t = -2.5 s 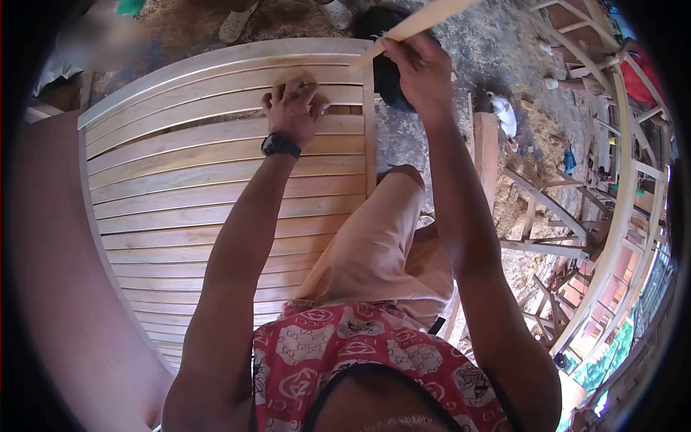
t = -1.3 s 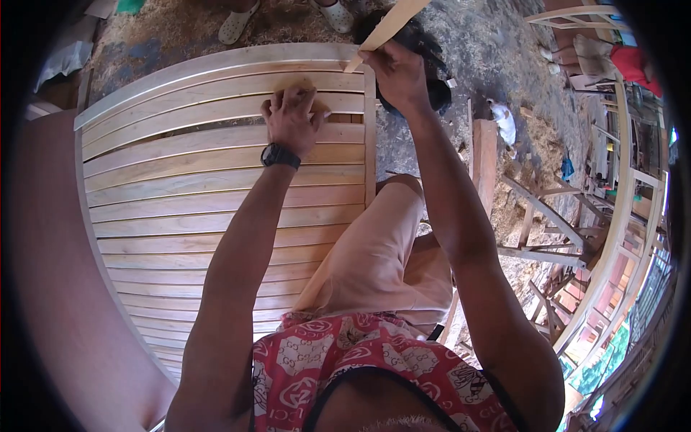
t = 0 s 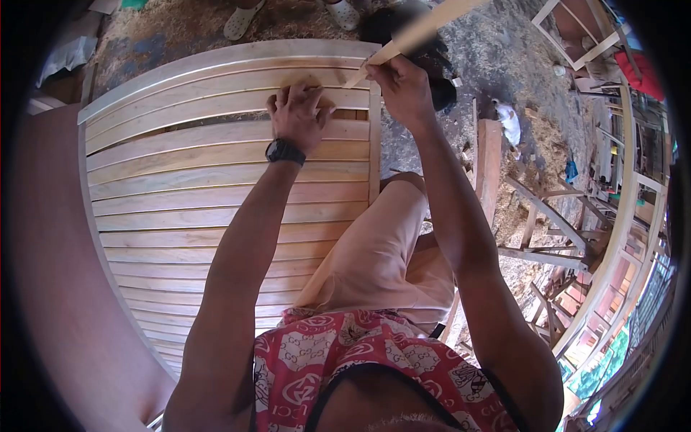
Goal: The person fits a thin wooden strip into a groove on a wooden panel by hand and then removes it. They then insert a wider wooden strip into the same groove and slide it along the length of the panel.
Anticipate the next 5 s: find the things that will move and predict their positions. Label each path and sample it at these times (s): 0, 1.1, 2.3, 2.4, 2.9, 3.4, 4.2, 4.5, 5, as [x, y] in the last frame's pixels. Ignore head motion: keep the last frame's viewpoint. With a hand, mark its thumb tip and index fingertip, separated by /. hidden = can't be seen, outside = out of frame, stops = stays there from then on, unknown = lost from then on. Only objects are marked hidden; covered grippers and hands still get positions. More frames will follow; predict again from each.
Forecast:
thin tapered wooden strip: [412, 36] [391, 45] [403, 79] [404, 79] [404, 78] [403, 75] [415, 89] [409, 104] [405, 104]
left hand: [329, 109]/[322, 89] [330, 108]/[321, 91] [331, 135]/[323, 98] [332, 134]/[325, 98] [334, 128]/[323, 96] [335, 127]/[324, 99] [338, 157]/[332, 120] [338, 157]/[331, 120] [336, 148]/[329, 121]
right hand: [370, 65]/[370, 61] [355, 76]/[356, 70] [363, 105]/[364, 101] [363, 104]/[364, 100] [363, 103]/[364, 100] [363, 104]/[364, 98] [375, 117]/[374, 111] [369, 131]/[369, 125] [367, 128]/[366, 122]

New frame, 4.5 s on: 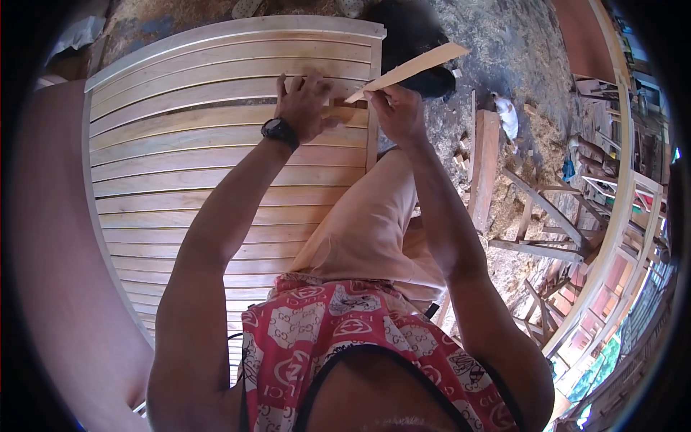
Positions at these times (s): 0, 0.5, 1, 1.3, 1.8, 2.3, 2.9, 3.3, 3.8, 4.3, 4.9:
thin tapered wooden strip: [406, 70] [403, 70] [404, 70] [413, 56] [419, 94] [402, 97] [400, 93] [403, 100] [403, 101] [447, 89] [453, 90]
left hand: [337, 123]/[332, 87] [335, 115]/[330, 89] [340, 114]/[330, 87] [340, 113]/[330, 87] [339, 121]/[335, 112] [333, 145]/[336, 110] [333, 143]/[338, 110] [332, 137]/[338, 111] [337, 137]/[338, 111] stops
right hand: [368, 93]/[368, 88] [366, 90]/[366, 85] [368, 91]/[367, 83] [377, 83]/[376, 77] [381, 114]/[380, 107] [367, 118]/[366, 111] [366, 117]/[367, 111] [369, 115]/[367, 111] [369, 115]/[366, 110] [395, 93]/[396, 88] [401, 88]/[402, 81]

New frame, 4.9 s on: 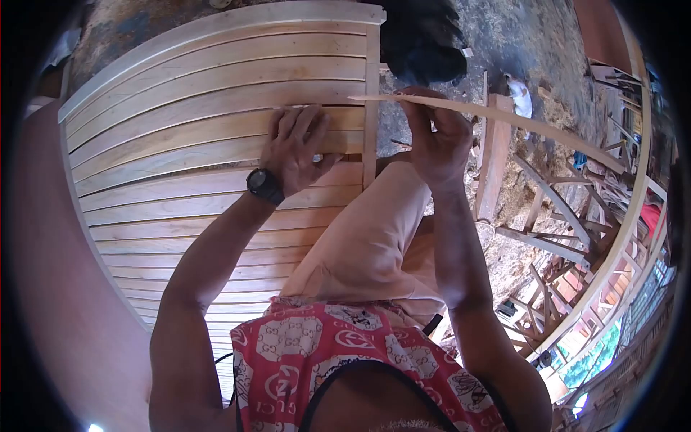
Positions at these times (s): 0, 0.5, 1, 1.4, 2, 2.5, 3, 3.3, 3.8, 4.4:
thin tapered wooden strip: [475, 109] [477, 83] [433, 52] [459, 44] [433, 94] [423, 96] [450, 83] [438, 119] [426, 134] [421, 137]
left hand: [333, 155]/[324, 117] [329, 138]/[316, 96] [333, 129]/[316, 90] [331, 130]/[315, 91] [327, 127]/[316, 94] [326, 127]/[316, 93] [330, 142]/[320, 121] [331, 160]/[321, 120] stops
right hand: [405, 103]/[406, 93] [398, 78]/[397, 67] [363, 70]/[362, 62] [374, 73]/[372, 66] [365, 104]/[361, 98] [365, 106]/[360, 97] [372, 105]/[371, 96] [372, 132]/[368, 124] [367, 137]/[363, 128] [365, 139]/[364, 129]

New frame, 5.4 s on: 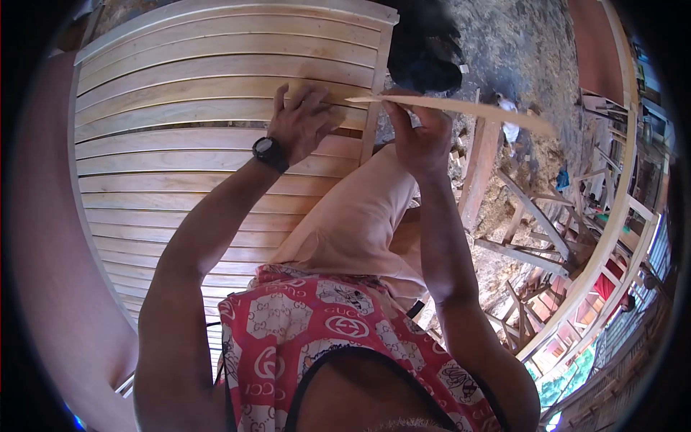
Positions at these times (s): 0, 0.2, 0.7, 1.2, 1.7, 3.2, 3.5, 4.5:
thin tapered wooden strip: [448, 105] [441, 122] [417, 147] [410, 150] [414, 144] [408, 178] [408, 176] [415, 166]
left hand: [328, 126]/[332, 115] [332, 142]/[333, 115] [331, 151]/[332, 114] [333, 148]/[332, 121] [335, 142]/[332, 117] [328, 173]/[328, 137] [329, 171]/[328, 138] [325, 171]/[326, 158]
right hand: [386, 105]/[386, 96] [384, 127]/[384, 118] [374, 141]/[373, 134] [374, 141]/[372, 132] [372, 142]/[374, 129] [367, 169]/[367, 164] [367, 170]/[368, 163] [376, 167]/[376, 157]

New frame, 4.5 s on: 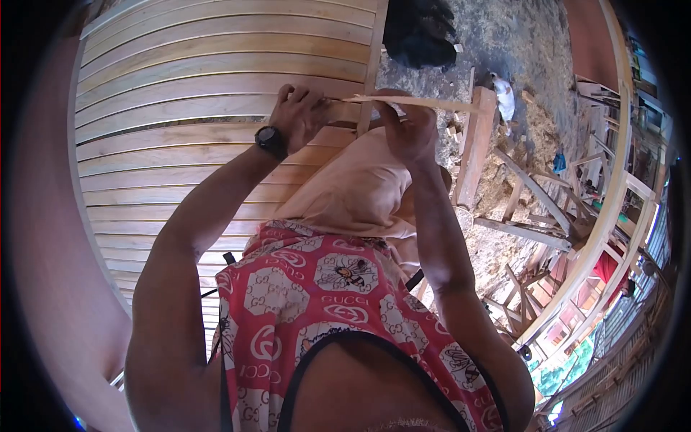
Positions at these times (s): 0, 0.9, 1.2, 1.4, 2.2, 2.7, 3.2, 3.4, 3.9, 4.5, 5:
thin tapered wooden strip: [416, 102] [398, 132] [396, 135] [397, 135] [385, 131] [373, 124] [370, 120] [407, 140] [502, 173] [486, 191] [490, 209]
left hand: [326, 121]/[328, 108] [323, 141]/[329, 105] [326, 141]/[327, 103] [326, 141]/[328, 105] [326, 137]/[326, 108] [336, 141]/[325, 122] [330, 132]/[321, 124] [330, 128]/[322, 122] [335, 130]/[308, 121] [325, 125]/[307, 138] [325, 129]/[308, 138]
right hand: [378, 104]/[378, 94] [367, 132]/[366, 124] [367, 132]/[366, 125] [366, 133]/[366, 123] [379, 135]/[386, 121] [370, 131]/[377, 110] [370, 132]/[372, 121] [398, 143]/[402, 131] [474, 180]/[478, 173] [467, 205]/[466, 201] [480, 216]/[479, 206]

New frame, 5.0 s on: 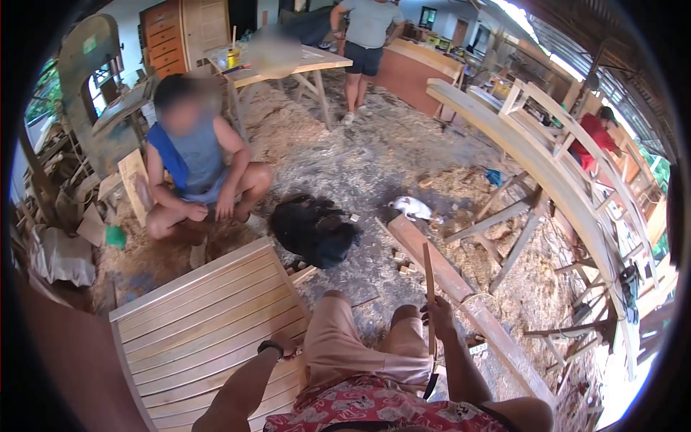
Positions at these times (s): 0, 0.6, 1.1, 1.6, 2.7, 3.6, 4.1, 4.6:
thin tapered wooden strip: [430, 292] [405, 294] [415, 298] [421, 320] [451, 381] [444, 363] [450, 334] [316, 320]
left hand: [301, 342]/[295, 353] [304, 341]/[296, 354] [307, 338]/[298, 355] [305, 342]/[295, 358] [298, 341]/[288, 355] [295, 338]/[290, 344] [293, 335]/[289, 332] [309, 355]/[299, 347]
right hand: [427, 303]/[424, 298] [411, 319]/[415, 309] [418, 323]/[424, 322] [426, 333]/[429, 332] [456, 396]/[464, 392] [453, 375]/[455, 370] [446, 345]/[442, 346] [324, 341]/[323, 333]

